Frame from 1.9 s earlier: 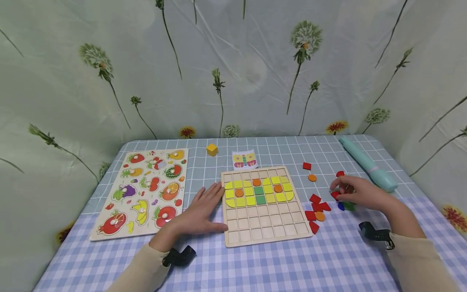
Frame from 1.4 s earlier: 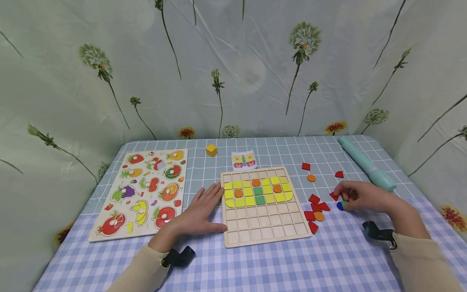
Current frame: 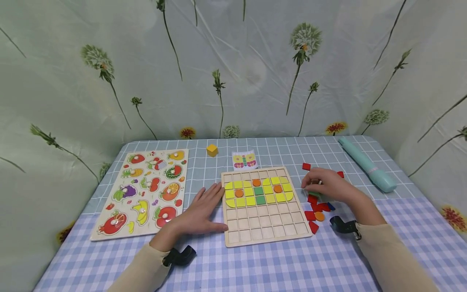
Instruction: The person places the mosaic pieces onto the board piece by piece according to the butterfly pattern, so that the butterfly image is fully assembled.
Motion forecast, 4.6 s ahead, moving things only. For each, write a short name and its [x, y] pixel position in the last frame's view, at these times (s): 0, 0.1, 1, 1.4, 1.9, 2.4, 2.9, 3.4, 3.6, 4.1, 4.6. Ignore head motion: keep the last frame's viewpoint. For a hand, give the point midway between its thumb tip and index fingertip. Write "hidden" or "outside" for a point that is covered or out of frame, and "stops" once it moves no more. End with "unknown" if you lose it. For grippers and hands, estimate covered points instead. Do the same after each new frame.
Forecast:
green square tile: [315, 193] [312, 192] [274, 199] [268, 208] [264, 209] stops
blue semicircle tile: [331, 207] [331, 207] [331, 207] [331, 207] [331, 207] [331, 207] [331, 207] [331, 207] [331, 205] [330, 203] [319, 192]
right hand: [303, 190] [300, 191] [273, 202] [266, 211] [263, 213] [269, 207] [298, 197] [323, 204] [326, 209] [327, 207] [317, 195]

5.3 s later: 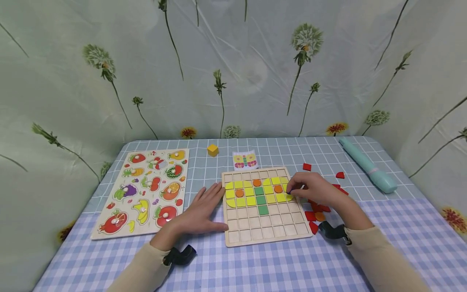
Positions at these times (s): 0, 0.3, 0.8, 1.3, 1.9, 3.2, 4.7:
blue semicircle tile: [290, 193] [280, 198] [269, 216] [265, 220] stops
red square tile: [307, 167] [307, 167] [307, 167] [307, 167] [307, 167] [307, 167] [279, 175]
right hand: [288, 195] [278, 201] [269, 216] [265, 221] [263, 222] [303, 169] [276, 179]

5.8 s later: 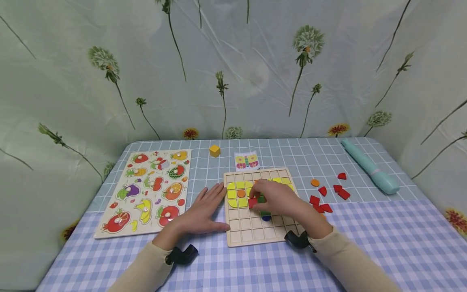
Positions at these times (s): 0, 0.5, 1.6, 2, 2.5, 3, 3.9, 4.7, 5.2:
red square tile: [252, 203] [246, 211] stops
red square tile: [314, 200] [314, 200] [314, 200] [314, 200] [314, 200] [307, 195] [286, 179] [259, 204] [256, 210]
right hand: [250, 208] [243, 214] [269, 208] [296, 196] [311, 202] [306, 197] [284, 180] [258, 207] [254, 214]

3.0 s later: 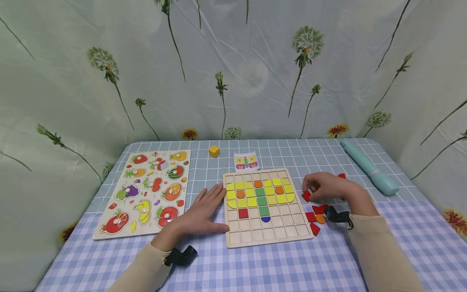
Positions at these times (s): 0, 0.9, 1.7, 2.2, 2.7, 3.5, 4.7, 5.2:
red square tile: [306, 195] [285, 180] [258, 205] [255, 211] stops
right hand: [305, 198] [283, 181] [257, 207] [253, 215] [251, 217] [280, 195] [321, 209] [322, 212]

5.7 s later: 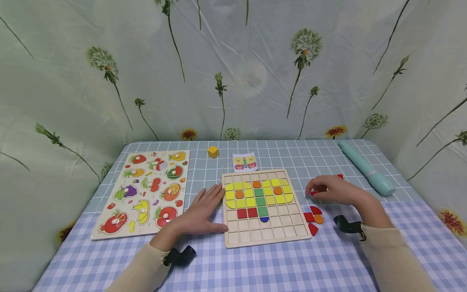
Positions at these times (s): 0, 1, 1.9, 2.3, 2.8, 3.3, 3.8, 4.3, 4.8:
red quarter-circle tile: [314, 193] [276, 190] [237, 208] [233, 214] stops
right hand: [309, 198] [273, 191] [235, 209] [229, 214] [227, 217] [229, 214] [254, 197] [289, 181] [314, 185]

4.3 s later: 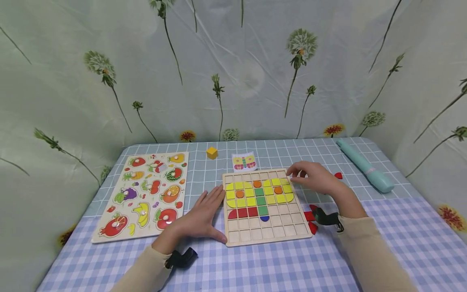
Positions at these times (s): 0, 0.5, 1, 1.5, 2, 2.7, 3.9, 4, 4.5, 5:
red quarter-circle tile: [322, 189] [322, 189] [322, 189] [317, 189] [303, 184] [273, 194] [235, 223] stops
right hand: [288, 180] [313, 184] [319, 192] [314, 194] [300, 186] [272, 196] [229, 223] [229, 224] [230, 225] [231, 228]

